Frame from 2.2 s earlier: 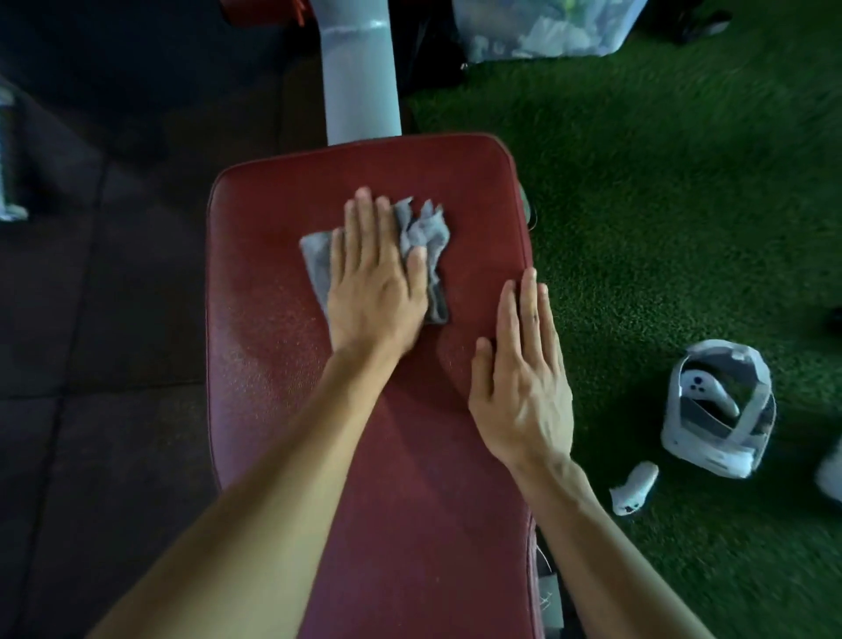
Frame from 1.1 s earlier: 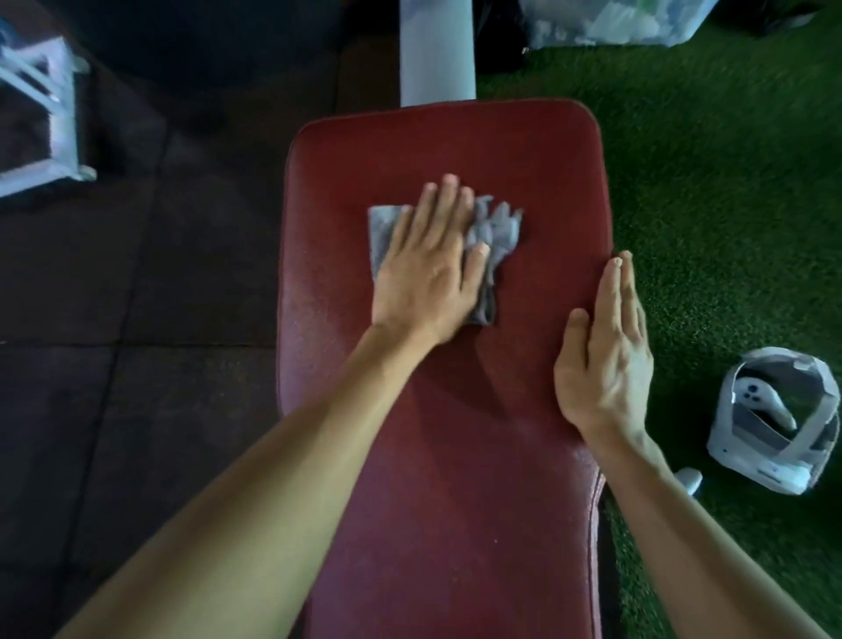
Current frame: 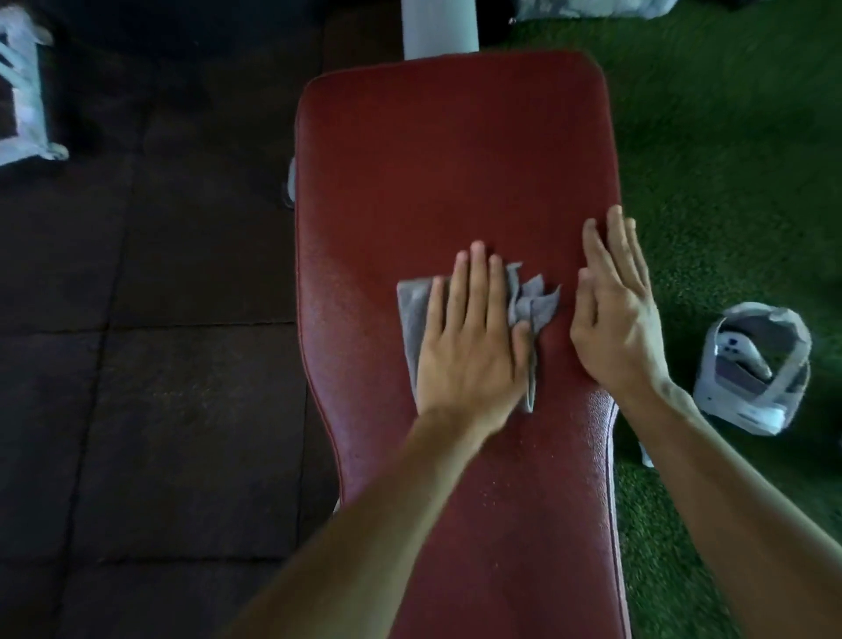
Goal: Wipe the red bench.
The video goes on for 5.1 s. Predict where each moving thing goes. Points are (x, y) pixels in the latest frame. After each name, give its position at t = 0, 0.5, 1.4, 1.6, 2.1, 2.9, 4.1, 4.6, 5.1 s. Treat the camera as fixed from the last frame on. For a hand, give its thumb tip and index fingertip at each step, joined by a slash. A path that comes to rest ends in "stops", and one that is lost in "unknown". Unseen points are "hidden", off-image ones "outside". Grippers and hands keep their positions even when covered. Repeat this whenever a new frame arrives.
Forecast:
gray cleaning cloth: (474, 337) (486, 394) (503, 483) (404, 449) (519, 482) (558, 495) outside outside outside
left hand: (517, 316)/(487, 258) (527, 372)/(478, 320) (538, 475)/(523, 407) (435, 438)/(407, 376) (564, 470)/(528, 401) (398, 469)/(365, 415) (437, 602)/(417, 529) (434, 598)/(420, 535) (429, 598)/(420, 534)
right hand: (589, 266)/(601, 219) (592, 278)/(594, 234) (576, 381)/(564, 336) (563, 387)/(559, 341) (626, 437)/(595, 394) (501, 475)/(543, 417) outside/(541, 623) outside outside

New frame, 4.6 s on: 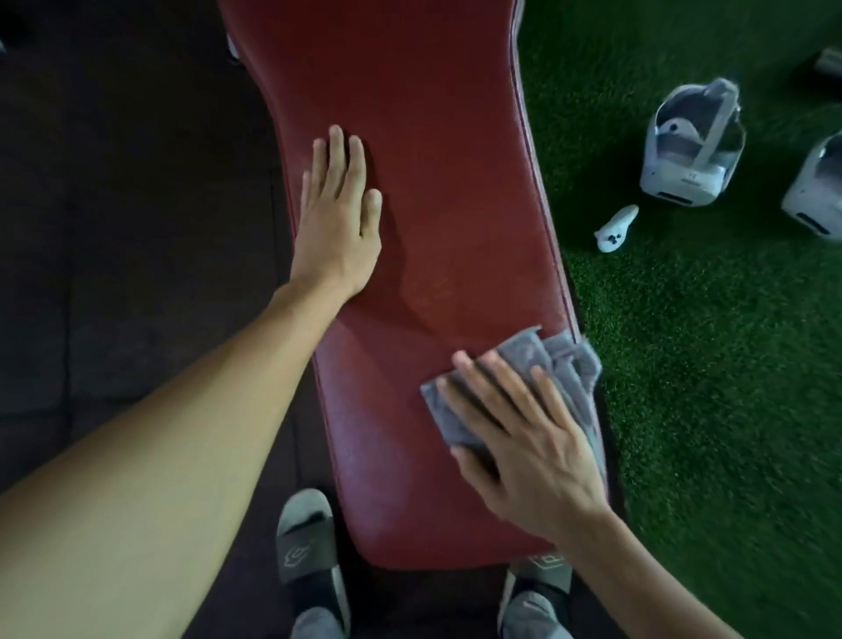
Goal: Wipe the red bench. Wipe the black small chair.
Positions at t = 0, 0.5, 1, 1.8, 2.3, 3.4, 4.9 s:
gray cleaning cloth: (524, 402) (482, 473) (467, 403) (484, 373) (464, 214) outside hidden
left hand: (368, 186)/(349, 135) (365, 191)/(349, 137) (359, 193)/(350, 140) (355, 194)/(343, 142) (356, 195)/(344, 141) outside unknown
right hand: (465, 443)/(459, 375) (418, 520)/(403, 456) (409, 435)/(405, 371) (441, 380)/(477, 300) (408, 222)/(454, 149) outside unknown

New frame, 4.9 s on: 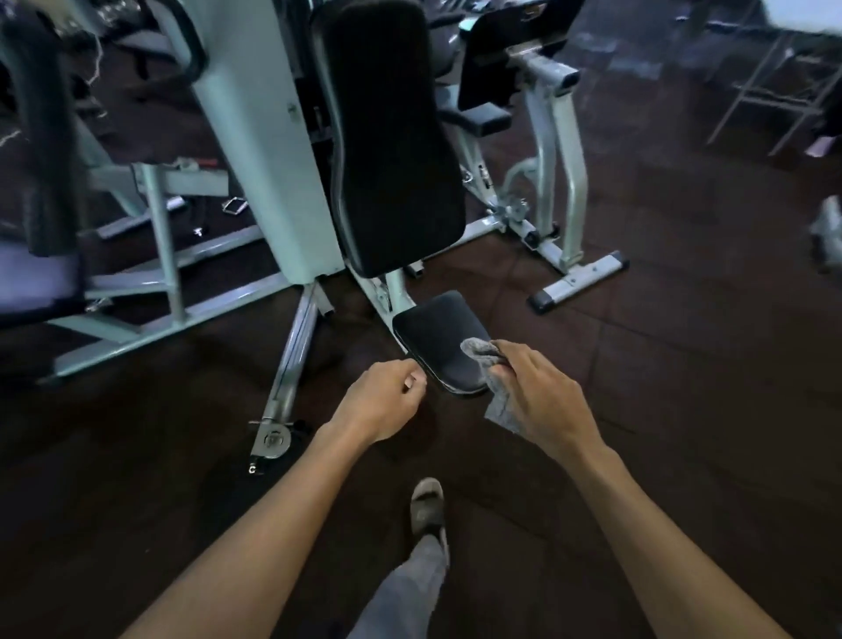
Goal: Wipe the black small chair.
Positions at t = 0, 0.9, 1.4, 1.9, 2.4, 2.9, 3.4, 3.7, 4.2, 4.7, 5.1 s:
gray cleaning cloth: (492, 375) (459, 328) (437, 310) (431, 308) (417, 328) (428, 335) (455, 364) (452, 328) (471, 346) (475, 359) (464, 346)
left hand: (421, 379)/(425, 388) (422, 330)/(414, 321) (409, 313)/(400, 307) (444, 297)/(427, 295) (423, 313)/(400, 310) (434, 322)/(412, 319) (468, 358)/(454, 345) (464, 320)/(446, 308) (428, 334)/(413, 322) (421, 336)/(414, 322) (419, 337)/(414, 322)
right hand: (496, 364)/(492, 346) (445, 334)/(445, 316) (424, 316)/(419, 301) (458, 299)/(454, 291) (450, 308)/(445, 296) (452, 307)/(447, 294) (464, 323)/(454, 311) (476, 304)/(468, 304) (453, 336)/(465, 320) (457, 361)/(452, 343) (440, 349)/(447, 328)

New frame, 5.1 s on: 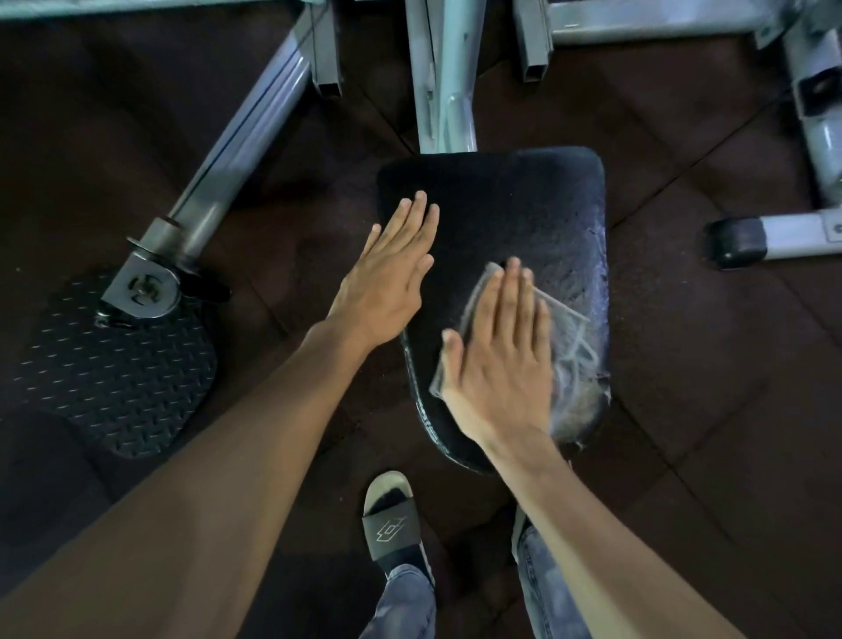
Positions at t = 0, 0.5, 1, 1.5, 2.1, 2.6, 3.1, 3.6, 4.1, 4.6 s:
gray cleaning cloth: (524, 349) (580, 304) (554, 212) (480, 234) (452, 212) (555, 195) (552, 364) (493, 315) (550, 217) (537, 407)
left hand: (422, 253)/(429, 202) (437, 251)/(426, 197) (438, 253)/(428, 199) (403, 257)/(370, 225) (406, 289)/(379, 252) (424, 279)/(395, 234) (412, 281)/(392, 233) (393, 272)/(391, 231) (407, 275)/(393, 229) (412, 305)/(400, 267)
right hand: (456, 324)/(508, 271) (571, 271)/(616, 233) (513, 229)/(543, 167) (460, 269)/(450, 211) (431, 236)/(425, 180) (498, 205)/(529, 144) (509, 403)/(491, 339) (440, 337)/(430, 277) (486, 226)/(491, 168) (504, 403)/(490, 403)

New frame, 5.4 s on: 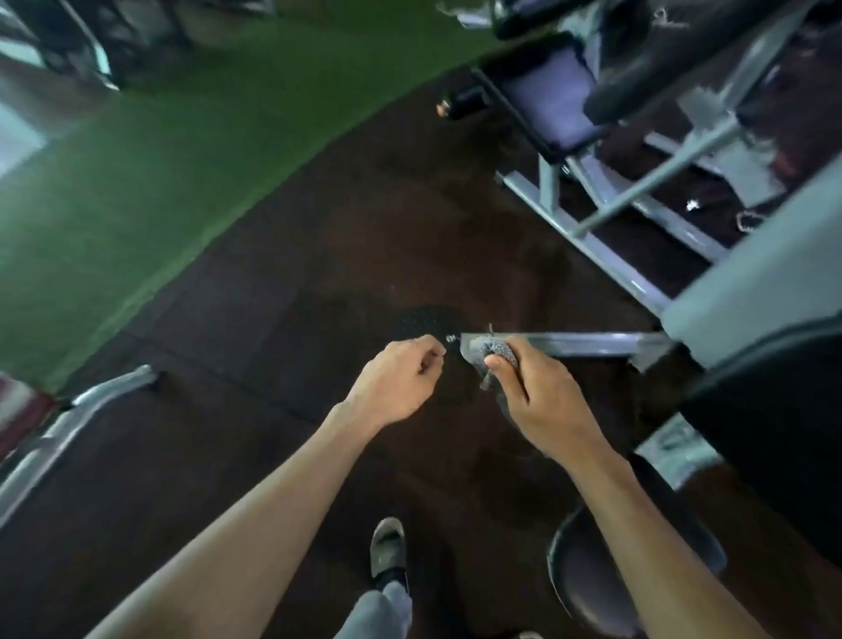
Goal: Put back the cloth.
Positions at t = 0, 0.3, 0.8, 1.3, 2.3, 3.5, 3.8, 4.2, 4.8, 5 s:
gray cleaning cloth: (487, 361) (308, 198) outside outside outside outside outside outside outside outside
left hand: (436, 357)/(444, 353) (293, 242)/(303, 241) (234, 19)/(243, 29) outside outside outside outside outside outside outside
right hand: (493, 356)/(492, 363) (313, 192)/(326, 211) outside/(270, 4) outside outside outside outside outside outside outside

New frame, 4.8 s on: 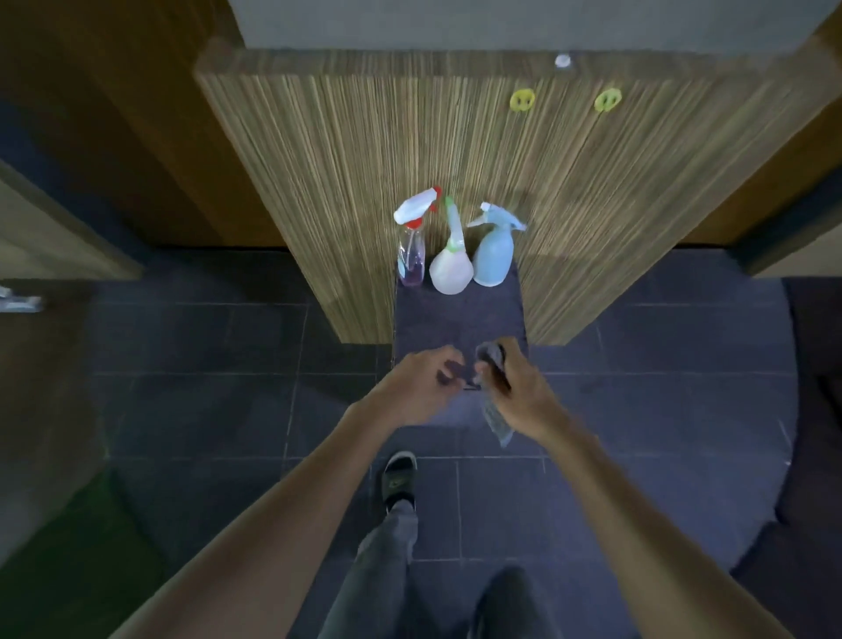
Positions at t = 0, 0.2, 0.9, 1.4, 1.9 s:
gray cleaning cloth: (493, 389) (479, 355) (479, 336) (474, 348) (485, 324)
left hand: (458, 383)/(460, 368) (474, 343)/(475, 318) (457, 324)/(457, 330) (448, 321)/(443, 319) (471, 278)/(463, 286)
right hand: (482, 364)/(489, 363) (478, 308)/(480, 321) (487, 345)/(505, 336) (485, 327)/(491, 317) (500, 276)/(501, 277)

